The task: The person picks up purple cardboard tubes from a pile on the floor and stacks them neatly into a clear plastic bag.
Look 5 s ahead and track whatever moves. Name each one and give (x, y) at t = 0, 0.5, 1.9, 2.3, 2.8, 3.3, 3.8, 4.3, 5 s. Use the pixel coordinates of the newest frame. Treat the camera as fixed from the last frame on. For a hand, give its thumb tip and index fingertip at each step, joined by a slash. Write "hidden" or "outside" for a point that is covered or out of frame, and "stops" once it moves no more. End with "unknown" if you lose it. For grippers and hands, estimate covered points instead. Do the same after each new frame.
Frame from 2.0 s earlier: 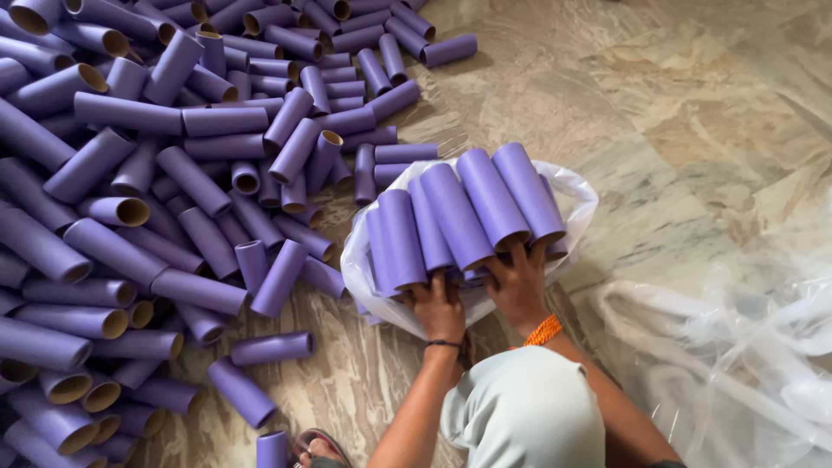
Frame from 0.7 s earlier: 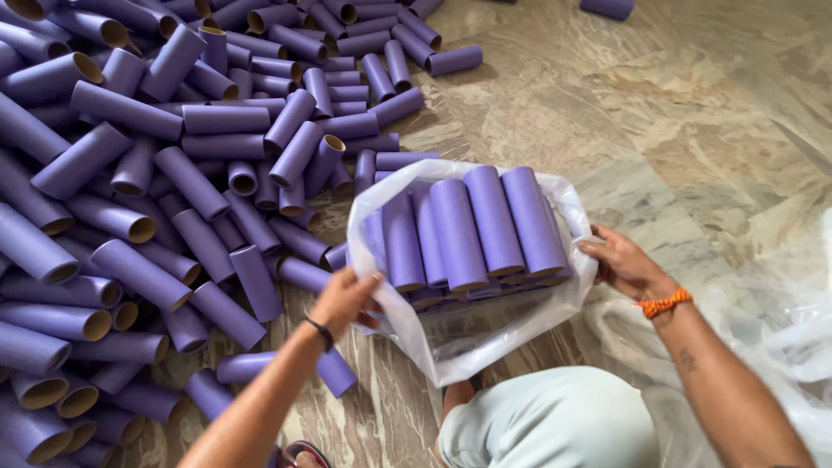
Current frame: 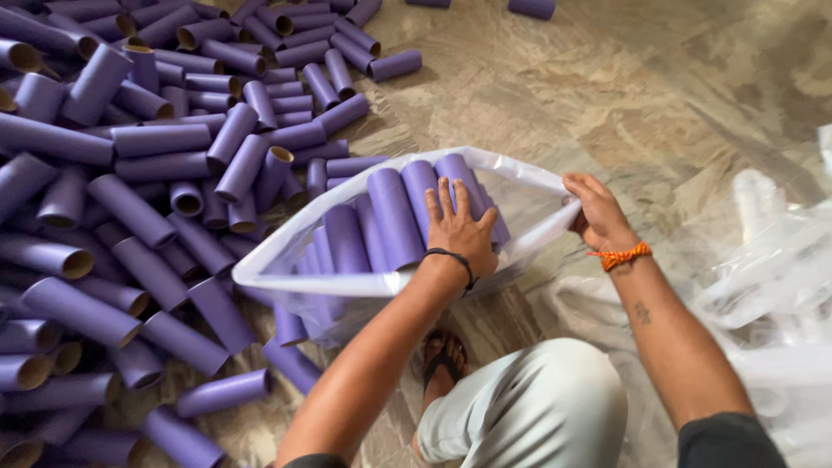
clear plastic bag: (406, 244) (431, 243) (406, 256) (381, 263) (371, 275) (489, 213) stops
purple cardboard tube: hidden (406, 222) (383, 237) (330, 305) (317, 308) hidden hidden hidden hidden
bunch of purple cardboard tubes: hidden hidden hidden hidden hidden (203, 451) outside outside outside
bunch of purple cardboard tubes: hidden hidden hidden hidden hidden (321, 371) (298, 420) (293, 386) (158, 336)
left hand: (482, 243)/(488, 207) (552, 230)/(546, 214) (279, 268)/(273, 253) (272, 264)/(266, 246) (259, 261)/(250, 238) outside/(223, 441) outside outside outside
right hand: (562, 184)/(556, 181) (568, 211)/(565, 186) (375, 295)/(345, 259) (326, 318)/(311, 301) (307, 336)/(290, 294) (347, 379)/(309, 385) (314, 434)/(313, 441) (306, 384)/(302, 382) (168, 346)/(158, 337)

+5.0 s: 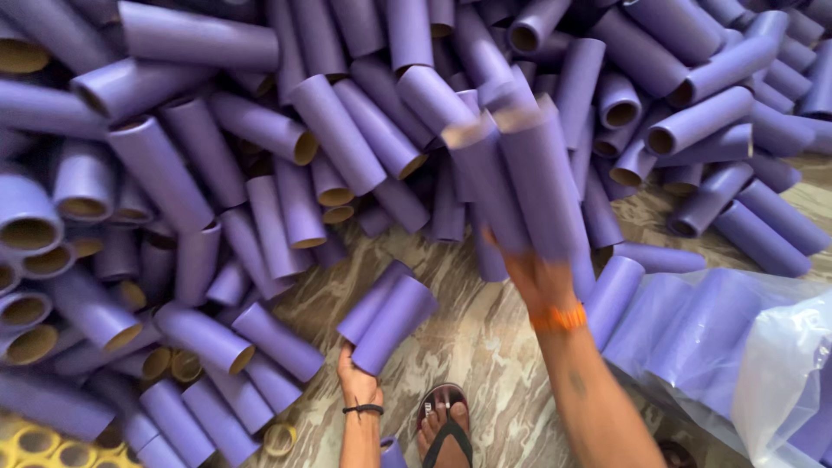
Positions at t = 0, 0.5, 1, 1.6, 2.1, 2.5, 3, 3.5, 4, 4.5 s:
clear plastic bag: (728, 364) (728, 364) (728, 364) (728, 364) (728, 364) (728, 364) (728, 364) (779, 350) (735, 360) (763, 354)
bunch of purple cardboard tubes: (386, 319) (264, 215) (271, 163) (293, 256) (389, 383) outside outside outside stops
bunch of purple cardboard tubes: (514, 179) (422, 143) (359, 147) (438, 187) (549, 389) outside outside outside stops
left hand: (366, 343)/(358, 329) (280, 256)/(284, 238) (297, 205)/(315, 185) (303, 302)/(297, 285) (400, 375)/(411, 371) outside outside outside/(776, 233) (792, 221)/(747, 223) (822, 228)/(783, 207)
right hand: (542, 217)/(529, 190) (471, 158)/(449, 146) (381, 212)/(397, 177) (481, 220)/(483, 190) (522, 390)/(510, 385) outside outside outside outside outside

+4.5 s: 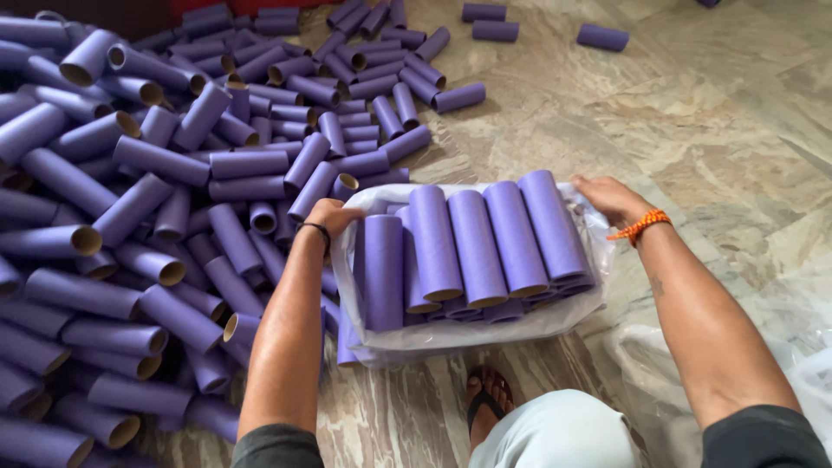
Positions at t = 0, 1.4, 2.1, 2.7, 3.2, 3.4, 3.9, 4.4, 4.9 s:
clear plastic bag: (471, 273) (478, 244) (510, 250) (502, 267) (485, 255) (488, 241) (469, 261) stops
purple cardboard tube: hidden hidden hidden (441, 247) (403, 269) (343, 252) hidden hidden hidden
bunch of purple cardboard tubes: hidden hidden hidden hidden hidden hidden hidden (255, 414) (240, 382)
bunch of purple cardboard tubes: hidden hidden hidden hidden hidden hidden hidden (324, 315) (324, 385)
left hand: (367, 214)/(357, 216) (309, 232)/(287, 187) (638, 259)/(642, 246) (448, 231)/(453, 206) (312, 220)/(312, 216) (319, 215)/(314, 207) (258, 272)/(239, 261) (281, 430)/(266, 403) (256, 398)/(255, 394)
right hand: (576, 177)/(571, 196) (682, 188)/(693, 175) (692, 214)/(683, 191) (577, 275)/(589, 224) (435, 306)/(399, 266) (362, 276)/(342, 260) (302, 285)/(299, 266) (349, 330)/(345, 319) (330, 353)/(327, 341)

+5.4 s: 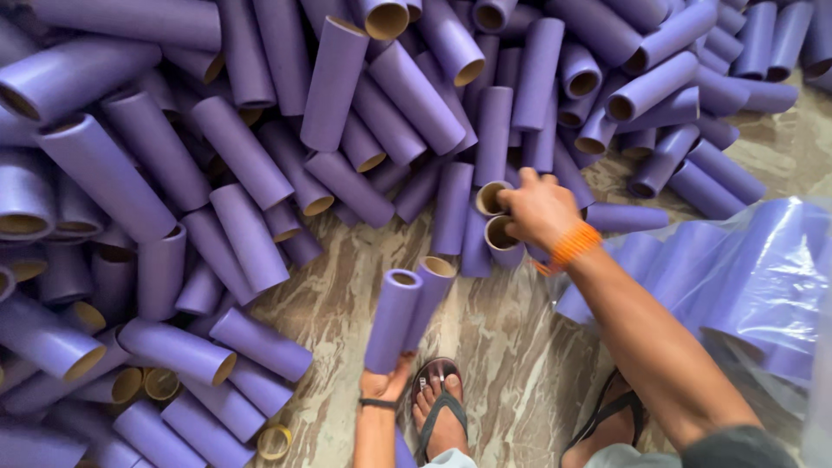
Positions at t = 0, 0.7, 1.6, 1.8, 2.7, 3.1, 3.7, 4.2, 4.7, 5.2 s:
clear plastic bag: (728, 292) (728, 292) (728, 292) (728, 292) (728, 292) (728, 292) (728, 292) (728, 292) (728, 292) (702, 299)
bunch of purple cardboard tubes: (407, 312) (459, 196) (377, 302) (318, 237) (336, 249) (374, 304) (410, 314) outside outside outside
bunch of purple cardboard tubes: (501, 227) (546, 210) (519, 161) (511, 172) outside (520, 137) (546, 337) outside outside outside
left hand: (383, 330)/(388, 316) (429, 236)/(432, 232) (363, 322)/(363, 304) (315, 275)/(310, 248) (325, 280)/(324, 263) (369, 337)/(376, 309) (406, 318)/(423, 302) outside outside outside/(827, 172)
right hand: (512, 231)/(504, 205) (563, 246)/(559, 236) (530, 198)/(536, 185) (501, 206)/(501, 193) (473, 48)/(490, 26) (543, 199)/(551, 185) (529, 346)/(517, 339) outside outside outside

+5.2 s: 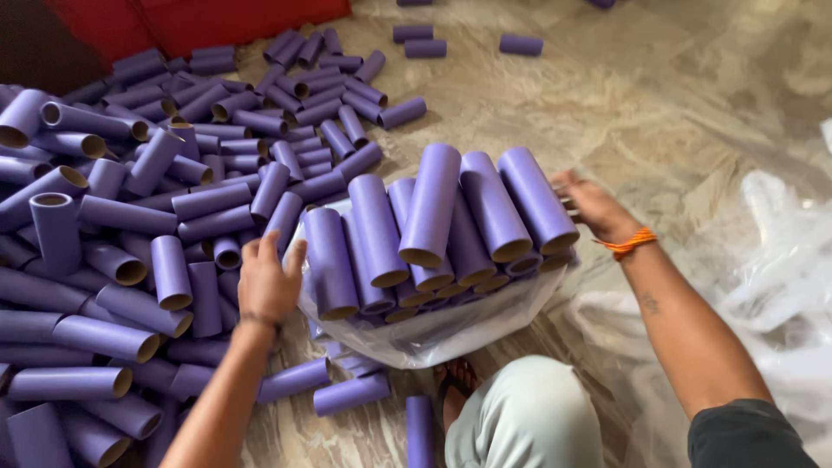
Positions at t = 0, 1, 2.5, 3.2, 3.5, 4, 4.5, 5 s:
clear plastic bag: (435, 279) (438, 260) (405, 233) stops
bunch of purple cardboard tubes: hidden hidden (280, 462) (315, 397) (294, 405) outside outside outside
left hand: (298, 245)/(272, 233) (280, 274)/(278, 275) outside outside outside outside outside outside
right hand: (571, 171)/(553, 179) (618, 226)/(622, 225) outside (344, 389)/(316, 391) (325, 399)/(303, 420) outside outside outside

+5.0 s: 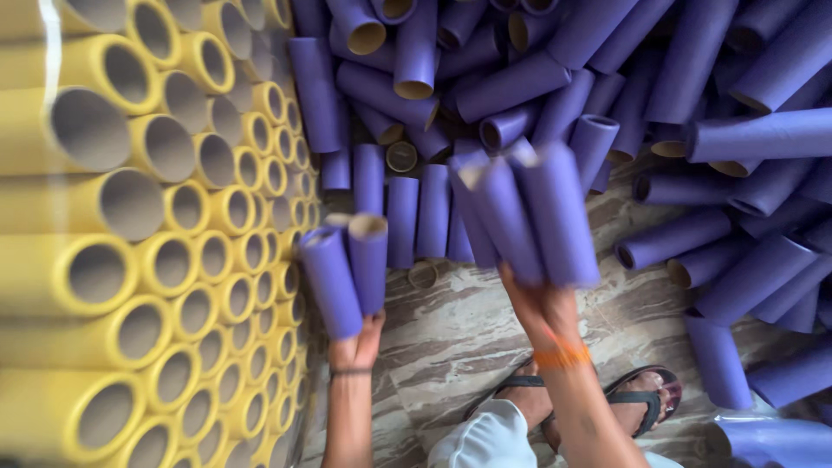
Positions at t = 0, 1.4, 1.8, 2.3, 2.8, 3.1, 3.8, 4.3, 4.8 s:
clear plastic bag: (774, 442) (774, 442) (774, 442) (774, 442) (774, 442) (774, 442) outside outside outside
bunch of purple cardboard tubes: (345, 273) (392, 341) (456, 320) hidden outside outside stops
bunch of purple cardboard tubes: (523, 214) (573, 328) (653, 380) hidden outside outside stops
left hand: (343, 292)/(345, 279) (396, 366)/(401, 339) (476, 311)/(491, 285) outside outside unknown
right hand: (557, 251)/(543, 235) (564, 356)/(546, 339) (668, 405)/(669, 377) unknown

